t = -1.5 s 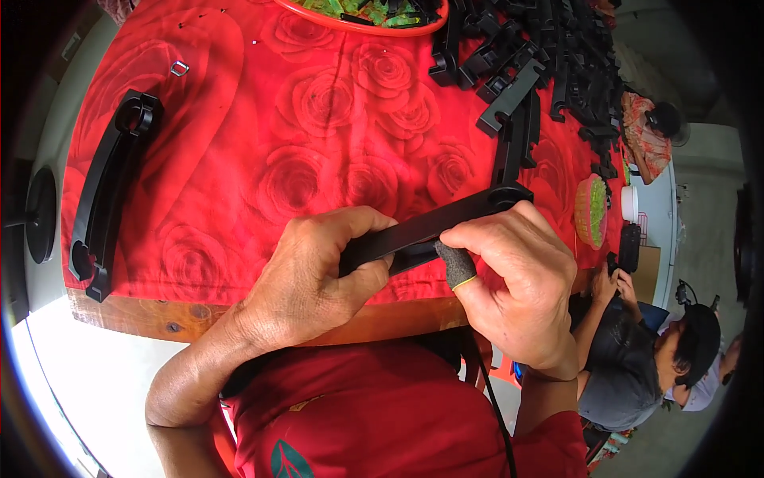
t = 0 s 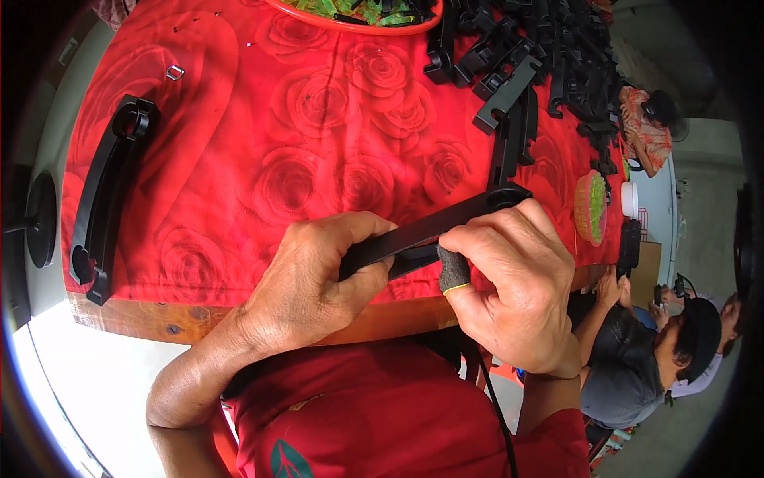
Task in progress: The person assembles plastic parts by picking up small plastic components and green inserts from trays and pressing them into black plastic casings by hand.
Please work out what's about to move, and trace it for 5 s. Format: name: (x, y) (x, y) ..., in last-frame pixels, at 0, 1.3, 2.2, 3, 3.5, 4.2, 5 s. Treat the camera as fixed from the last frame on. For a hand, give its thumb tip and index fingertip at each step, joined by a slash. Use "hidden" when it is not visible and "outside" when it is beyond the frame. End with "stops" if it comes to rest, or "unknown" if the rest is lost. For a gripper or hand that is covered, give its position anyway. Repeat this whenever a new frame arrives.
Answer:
long black plastic casing: (427, 227) (419, 214) (412, 235) (407, 232) (415, 217) (416, 210) (421, 215)
left hand: (378, 265)/(388, 242) (369, 254)/(378, 230) (370, 261)/(380, 235) (368, 259)/(377, 235) (370, 251)/(379, 229) (370, 245)/(378, 225) (379, 253)/(382, 228)

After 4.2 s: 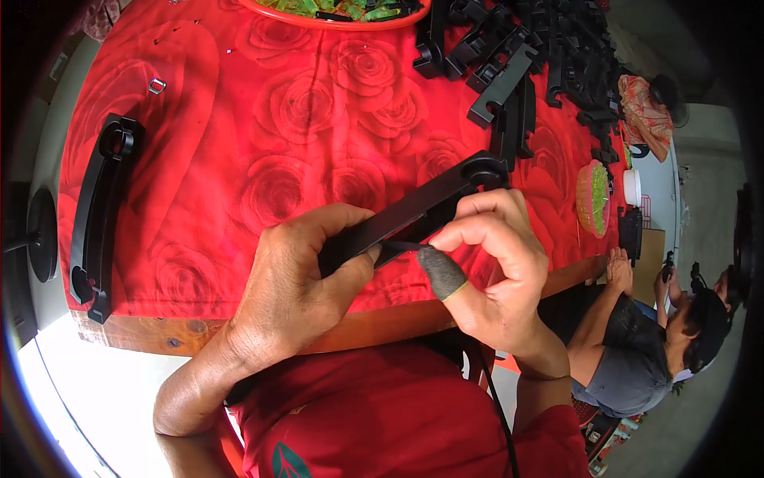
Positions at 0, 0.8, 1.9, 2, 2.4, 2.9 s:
long black plastic casing: (408, 213) (413, 219) (410, 221) (410, 222) (423, 223) (419, 224)
left hand: (363, 252)/(371, 230) (372, 260)/(375, 233) (376, 267)/(379, 234) stops
right hand: (436, 257)/(445, 244) (467, 254)/(443, 228) (428, 252)/(421, 217) (432, 251)/(429, 215) (457, 254)/(450, 226) (448, 266)/(437, 229)

